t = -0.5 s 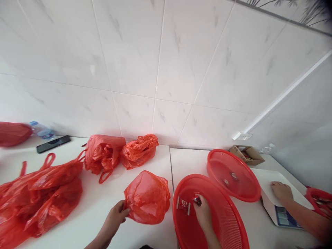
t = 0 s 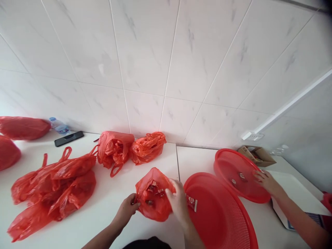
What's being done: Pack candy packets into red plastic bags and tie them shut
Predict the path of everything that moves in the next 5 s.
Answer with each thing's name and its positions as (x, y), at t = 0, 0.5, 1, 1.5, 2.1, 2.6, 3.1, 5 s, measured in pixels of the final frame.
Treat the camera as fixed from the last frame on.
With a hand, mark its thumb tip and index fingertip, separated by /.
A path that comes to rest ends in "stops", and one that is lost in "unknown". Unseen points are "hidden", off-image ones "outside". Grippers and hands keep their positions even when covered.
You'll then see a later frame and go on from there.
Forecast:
red plastic bag: (155, 196) (154, 194) (153, 195) (154, 190) (160, 188) (152, 209) (152, 213) (158, 210)
handful of candy packets: (155, 191) (155, 191) (149, 194) (148, 190) hidden hidden hidden hidden
red and white candy packet: (192, 203) (192, 197) (157, 197) hidden hidden hidden hidden hidden
left hand: (140, 205)/(140, 203) (138, 204)/(136, 203) (138, 204)/(136, 203) (133, 178)/(132, 182) (136, 180)/(136, 182) (144, 195)/(146, 193) (146, 213)/(154, 210) (140, 223)/(146, 218)
right hand: (170, 189)/(170, 180) (190, 194)/(190, 193) (165, 192)/(172, 178) (180, 183)/(179, 186) (185, 179)/(183, 179) (158, 188)/(152, 185) (154, 188)/(150, 199) (171, 184)/(169, 182)

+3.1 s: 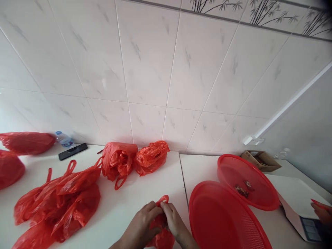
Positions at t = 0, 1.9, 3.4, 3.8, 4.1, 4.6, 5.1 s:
red plastic bag: (162, 227) (167, 224) (67, 211) (69, 203) stops
left hand: (156, 226)/(164, 223) (150, 239)/(155, 233) (96, 202)/(91, 194) (144, 162)/(145, 151) (152, 161)/(156, 154) (152, 177)/(158, 173) (149, 167)/(150, 155)
right hand: (163, 199)/(159, 211) (178, 194)/(176, 192) unknown

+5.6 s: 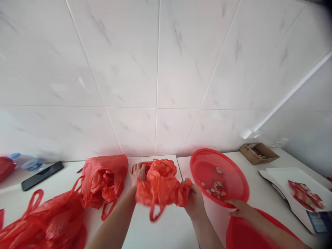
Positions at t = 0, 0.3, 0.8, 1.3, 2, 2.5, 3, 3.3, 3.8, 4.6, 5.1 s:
red plastic bag: (174, 192) (184, 208) (175, 219) (169, 221) outside (170, 233) (170, 239) outside (179, 220) outside outside
crumpled red plastic bag: (151, 190) (160, 221) outside (151, 147) (152, 157) stops
bundle of red plastic bags: (155, 169) (157, 173) (155, 177) stops
left hand: (146, 172)/(147, 167) (148, 174)/(147, 160) (164, 235)/(169, 216) (142, 165)/(145, 155) (164, 240)/(163, 214) (146, 220)/(144, 225) (141, 246)/(138, 228) (144, 241)/(148, 243) outside outside outside/(157, 241)
right hand: (187, 183)/(188, 186) (196, 197)/(196, 200) (186, 208)/(184, 204) (178, 238)/(177, 226) outside (203, 233)/(205, 231) (200, 223)/(199, 228) (195, 240)/(198, 248) outside/(226, 248) outside outside

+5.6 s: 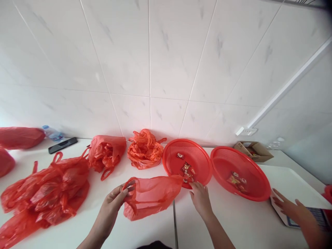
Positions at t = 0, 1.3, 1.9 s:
red plastic bag: (152, 196) (141, 186) (138, 189)
round red plastic basket: (187, 163) (204, 211) (204, 211)
handful of candy packets: (188, 173) (191, 217) (187, 209)
left hand: (128, 187)/(133, 187) (129, 184)/(131, 184) (137, 190)/(139, 192)
right hand: (193, 191)/(188, 183) (196, 231)/(201, 203) (191, 213)/(187, 210)

